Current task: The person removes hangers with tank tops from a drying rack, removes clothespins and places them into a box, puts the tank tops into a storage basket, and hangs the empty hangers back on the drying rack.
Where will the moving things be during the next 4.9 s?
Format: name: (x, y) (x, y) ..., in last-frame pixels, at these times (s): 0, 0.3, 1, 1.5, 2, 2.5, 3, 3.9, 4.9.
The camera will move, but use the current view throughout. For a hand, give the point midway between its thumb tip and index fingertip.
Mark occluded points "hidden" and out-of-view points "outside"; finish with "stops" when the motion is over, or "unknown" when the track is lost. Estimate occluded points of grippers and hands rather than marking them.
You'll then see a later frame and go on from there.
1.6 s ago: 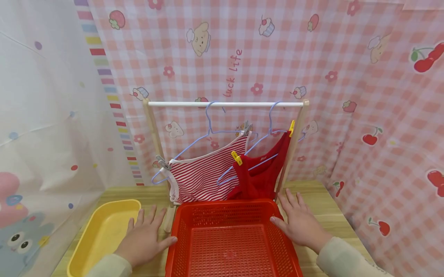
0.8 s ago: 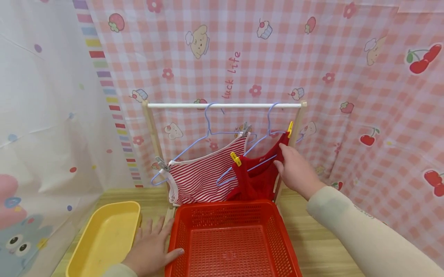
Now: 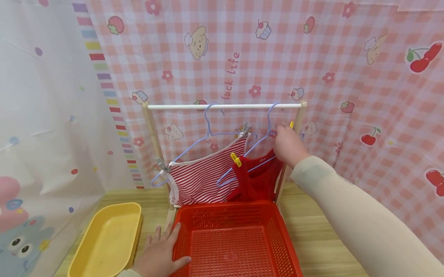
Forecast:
blue wire hanger: (262, 152) (261, 152) (256, 151) (248, 151) (245, 152) (247, 152) (245, 152) (239, 147) (235, 142)
red tank top: (260, 178) (260, 179) (256, 178) (251, 177) (247, 178) (248, 179) (246, 178) (242, 175) (237, 175)
yellow clothespin: (236, 160) (236, 159) (227, 158) (216, 157) (215, 160) (216, 160) (211, 156) (200, 150) (187, 152)
yellow clothespin: (291, 125) (292, 125) (289, 126) (282, 126) (281, 127) (280, 129) hidden hidden hidden
right hand: (275, 133) (275, 138) (270, 137) (261, 136) (255, 136) (268, 144) (265, 142) (260, 136) (258, 126)

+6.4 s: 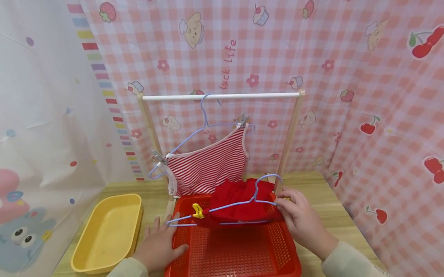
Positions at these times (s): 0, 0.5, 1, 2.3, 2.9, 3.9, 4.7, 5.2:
blue wire hanger: (250, 210) (249, 219) (247, 220) (250, 223) (251, 223) stops
yellow clothespin: (198, 212) (202, 220) (203, 221) (207, 228) (207, 227) (209, 228) (208, 226) (207, 223)
right hand: (271, 202) (272, 213) (272, 215) (279, 219) stops

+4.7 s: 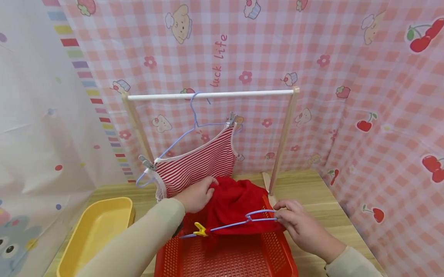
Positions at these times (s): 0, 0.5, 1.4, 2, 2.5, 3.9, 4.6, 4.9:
red tank top: (237, 205) (239, 206) (239, 200) (237, 195) (235, 199) (235, 209) stops
yellow clothespin: (201, 230) (199, 227) (203, 223) (204, 222) (202, 220) stops
left hand: (215, 186) (215, 200) (218, 177) (218, 163) (217, 169) (222, 193) stops

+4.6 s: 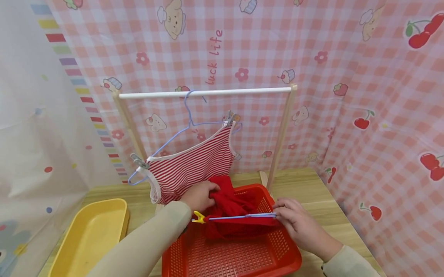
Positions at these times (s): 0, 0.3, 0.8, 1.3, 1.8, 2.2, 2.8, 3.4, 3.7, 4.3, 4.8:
red tank top: (232, 211) (233, 211) (231, 209) (229, 221) (230, 228) (230, 226) (230, 228) (228, 235) stops
yellow clothespin: (198, 218) (199, 219) (200, 215) (198, 224) (196, 224) (195, 223) (196, 223) (196, 231) stops
left hand: (216, 193) (216, 192) (212, 191) (204, 203) (194, 209) (203, 204) (201, 205) (192, 222) (192, 220) (195, 210) (189, 223)

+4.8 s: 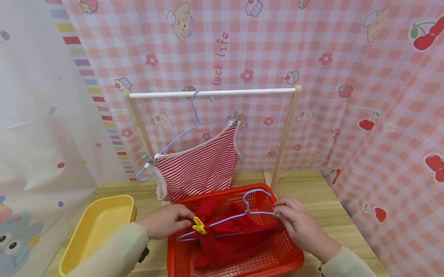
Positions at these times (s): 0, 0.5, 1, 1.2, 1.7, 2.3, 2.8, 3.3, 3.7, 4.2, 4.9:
blue wire hanger: (244, 221) (244, 219) (243, 220) (243, 220) (242, 220) (233, 218) (229, 219) stops
yellow clothespin: (199, 226) (198, 224) (198, 224) (198, 223) (195, 223) (184, 219) (179, 220) stops
yellow clothespin: hidden hidden hidden hidden (288, 212) (278, 214) (273, 215) stops
left hand: (194, 220) (192, 219) (200, 220) (201, 222) (198, 221) (187, 217) (182, 217) stops
right hand: (271, 212) (271, 212) (269, 213) (269, 212) (281, 203) (278, 218) (274, 219) stops

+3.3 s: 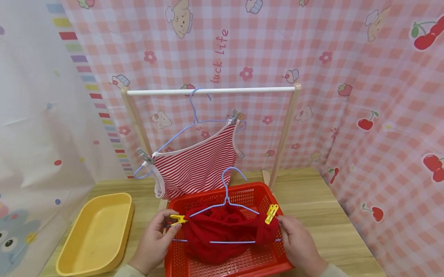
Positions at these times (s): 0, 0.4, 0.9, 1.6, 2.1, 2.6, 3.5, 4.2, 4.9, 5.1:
yellow clothespin: (178, 220) (179, 220) (177, 221) (177, 221) (177, 221) (177, 220) (175, 217) (171, 213) (141, 212) (129, 212)
left hand: (181, 215) (181, 215) (178, 217) (179, 215) (179, 216) (178, 215) (174, 211) (170, 208) (147, 204) (138, 205)

